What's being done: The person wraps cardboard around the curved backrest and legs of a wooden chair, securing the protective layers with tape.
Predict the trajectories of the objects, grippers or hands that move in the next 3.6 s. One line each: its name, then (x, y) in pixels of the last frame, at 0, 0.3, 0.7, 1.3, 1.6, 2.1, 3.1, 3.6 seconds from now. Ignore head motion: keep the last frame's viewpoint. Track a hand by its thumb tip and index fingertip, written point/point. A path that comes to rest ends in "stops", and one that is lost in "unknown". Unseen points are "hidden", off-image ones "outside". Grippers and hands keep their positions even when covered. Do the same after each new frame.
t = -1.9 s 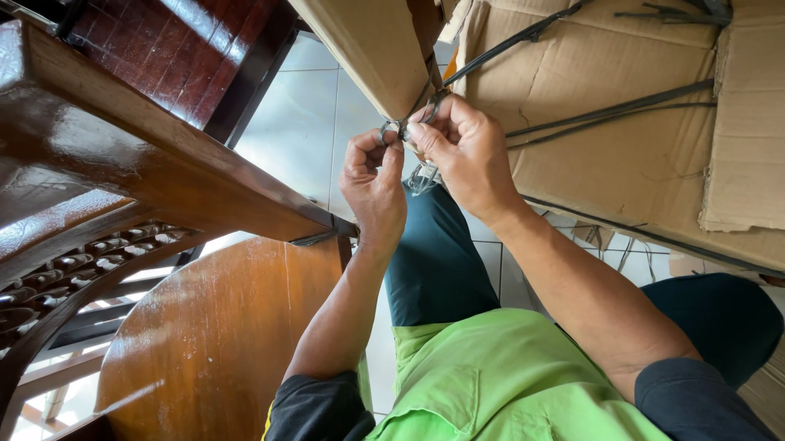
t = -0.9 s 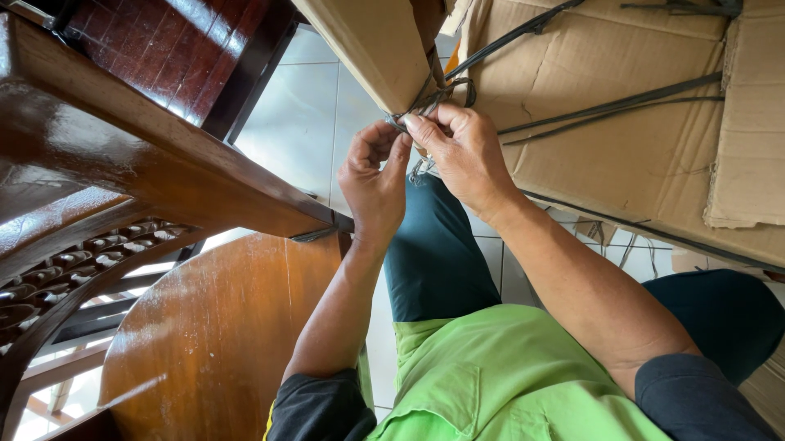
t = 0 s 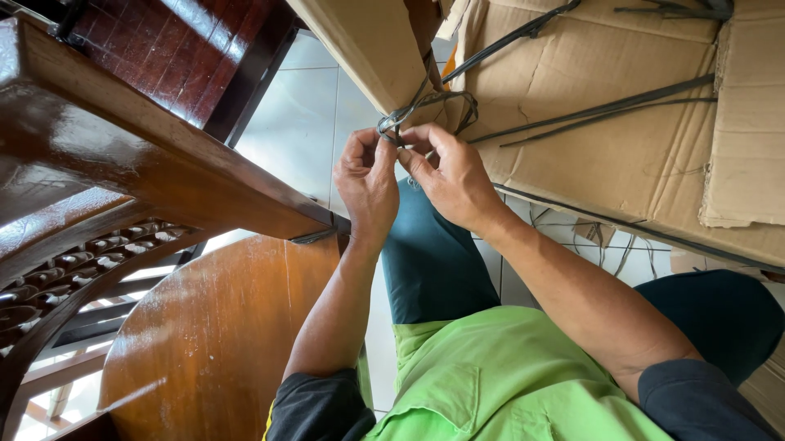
short gray plastic twine: (397, 120) (396, 127) (395, 119) (392, 119) (392, 116) (380, 105) stops
creased brown cardboard sheet: (751, 116) (751, 116) (751, 116) (751, 116) (751, 116) (751, 116) (751, 116) outside
left hand: (387, 131)/(391, 136) (381, 126)/(385, 130) (335, 119)/(338, 120) (325, 108)/(324, 111) (324, 111)/(324, 126) (355, 137)/(371, 143) (385, 156)/(384, 153) (432, 177)/(442, 183)
right hand: (399, 149)/(400, 138) (413, 138)/(413, 156) (451, 121)/(447, 143) (460, 120)/(452, 146) (450, 127)/(446, 137) (540, 193)/(525, 191) outside outside

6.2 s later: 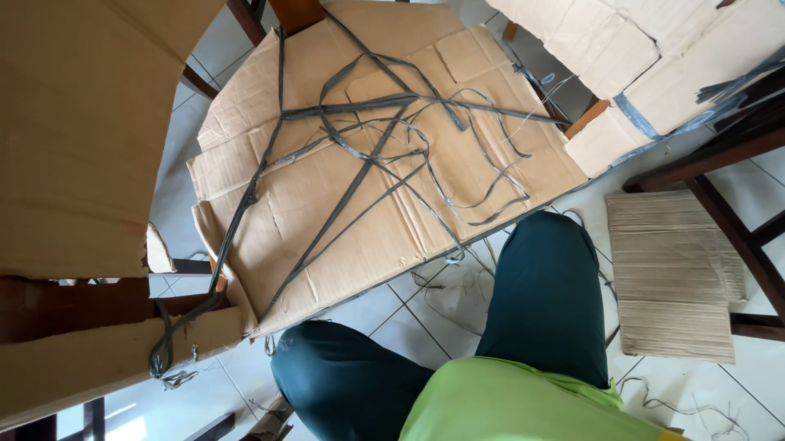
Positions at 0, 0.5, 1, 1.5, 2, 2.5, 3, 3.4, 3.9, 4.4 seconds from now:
long gray plastic twine: (368, 157) (368, 157) (368, 157) (368, 157) (368, 157) (368, 157) (368, 157) (368, 157) (407, 128) outside

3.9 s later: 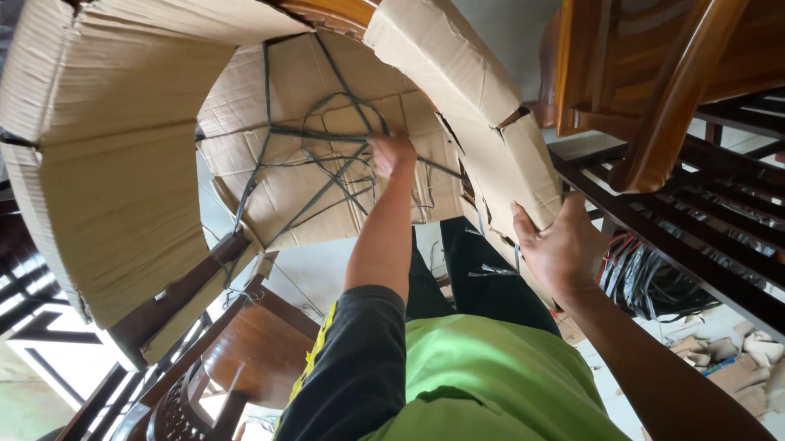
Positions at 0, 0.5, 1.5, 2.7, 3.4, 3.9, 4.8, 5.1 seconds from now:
creased brown cardboard sheet: (478, 129) (471, 113) (471, 109) (499, 131) (488, 135) (480, 117) (489, 121) (461, 130)
long gray plastic twine: (368, 137) (412, 157) (569, 285) (609, 183) (502, 230) (499, 198) (539, 212) (506, 216)
left hand: (399, 134)/(384, 142) (432, 168)/(433, 167) (539, 247)/(557, 223) (543, 194)/(522, 188) (525, 208)/(514, 206) (453, 174)/(459, 164) (497, 117)/(502, 121) (502, 126)/(500, 129)
right hand: (518, 215)/(560, 207) (512, 210)/(551, 202) (521, 206)/(548, 192) (709, 82)/(702, 79) (529, 181)/(543, 134) (529, 190)/(547, 140) (587, 181)/(547, 147) (538, 152)/(530, 130)

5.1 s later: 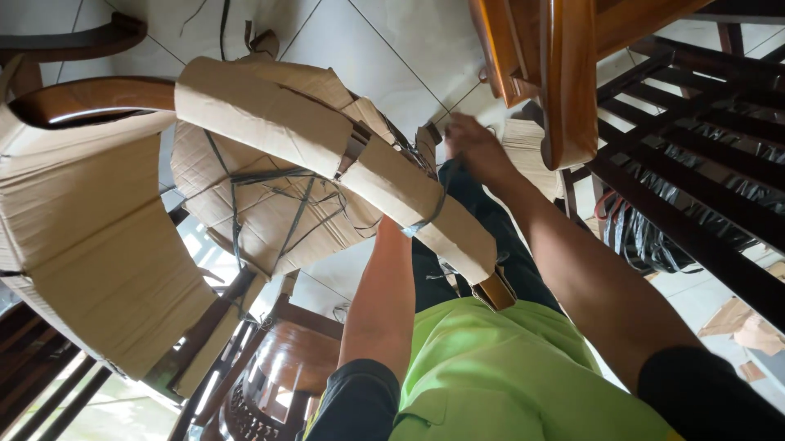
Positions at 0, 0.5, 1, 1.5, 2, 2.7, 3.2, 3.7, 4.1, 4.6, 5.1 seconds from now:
creased brown cardboard sheet: (343, 153) (336, 165) (318, 171) (331, 151) (336, 141) (342, 134) (314, 142) (325, 141) (328, 151) (322, 153) (378, 194)
long gray plastic twine: (423, 220) (423, 222) (406, 227) (387, 195) (385, 171) (393, 161) (362, 150) (374, 214) (443, 213) (446, 226) (422, 212)
left hand: (374, 143)/(395, 134) (383, 143)/(396, 132) (392, 132)/(397, 119) (380, 141)/(380, 116) (367, 186)/(364, 151) (383, 146)/(393, 135) (395, 152)/(397, 141) (369, 203)/(377, 190) (401, 217)/(390, 214) (409, 214)/(394, 212) (473, 276)/(440, 247)
right hand: (456, 139)/(447, 115) (403, 167)/(399, 154) (414, 146)/(411, 166) (449, 141)/(421, 164) (429, 153)/(412, 154) (447, 156)/(439, 160) (427, 124)/(425, 126) (458, 124)/(443, 148) (452, 192)/(438, 171) (440, 213)/(436, 202) (441, 181)/(443, 193)

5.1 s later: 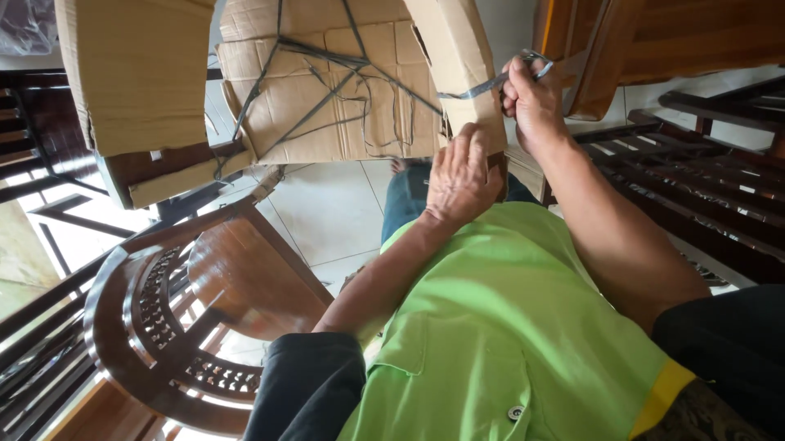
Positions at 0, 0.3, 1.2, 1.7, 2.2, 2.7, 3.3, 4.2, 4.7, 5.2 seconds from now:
creased brown cardboard sheet: (456, 55) (451, 54) (458, 85) (461, 100) (465, 103) (455, 73) (450, 52) (444, 47) stops
long gray plastic twine: (481, 88) (481, 87) (475, 104) (489, 123) (500, 128) (519, 118) (528, 105) (512, 89) (507, 91) (513, 97)
left hand: (492, 166)/(481, 125) (474, 158)/(484, 132) (461, 168)/(475, 164) (485, 189)/(492, 177) (487, 185)/(486, 175) (505, 118)/(511, 118) (502, 103)/(510, 101) (511, 100)/(508, 101) (511, 95)/(508, 99) (500, 97)/(504, 100)
right hand: (512, 61)/(506, 76) (512, 65)/(508, 77) (512, 93)/(511, 105) (528, 109)/(521, 119) (550, 108)/(539, 120) (556, 92)/(547, 99) (577, 67)/(561, 74) (525, 88)/(515, 61) (526, 83)/(530, 89) (571, 73)/(568, 83)

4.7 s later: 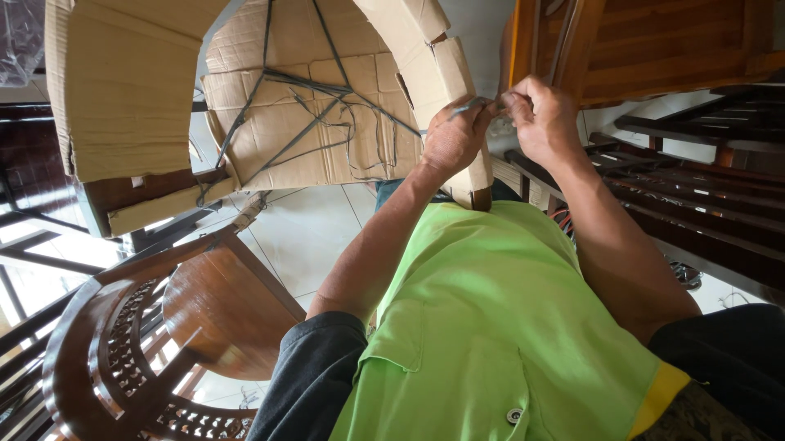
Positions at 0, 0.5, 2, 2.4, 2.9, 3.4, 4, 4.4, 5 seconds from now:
creased brown cardboard sheet: (427, 64) (427, 62) (424, 60) (422, 58) (427, 54) (426, 54) (424, 52) stops
long gray plastic twine: (488, 104) (495, 108) (496, 108) (504, 99) (513, 110) (510, 102) (507, 105) (509, 105) (514, 99)
left hand: (493, 107)/(490, 112) (483, 108)/(486, 112) (491, 123)/(483, 120) (495, 113)/(481, 119) (506, 107)/(499, 99) (506, 106)/(505, 103) (501, 110)/(497, 107) (507, 113)/(503, 107) (509, 106)/(507, 104)
right hand: (506, 96)/(510, 101) (546, 84)/(543, 94) (512, 85)/(513, 92) (526, 81)/(527, 87) (536, 80)/(537, 86) (542, 77)/(543, 82) (552, 76)/(549, 45) (527, 89)/(523, 106) (546, 99)/(537, 93)

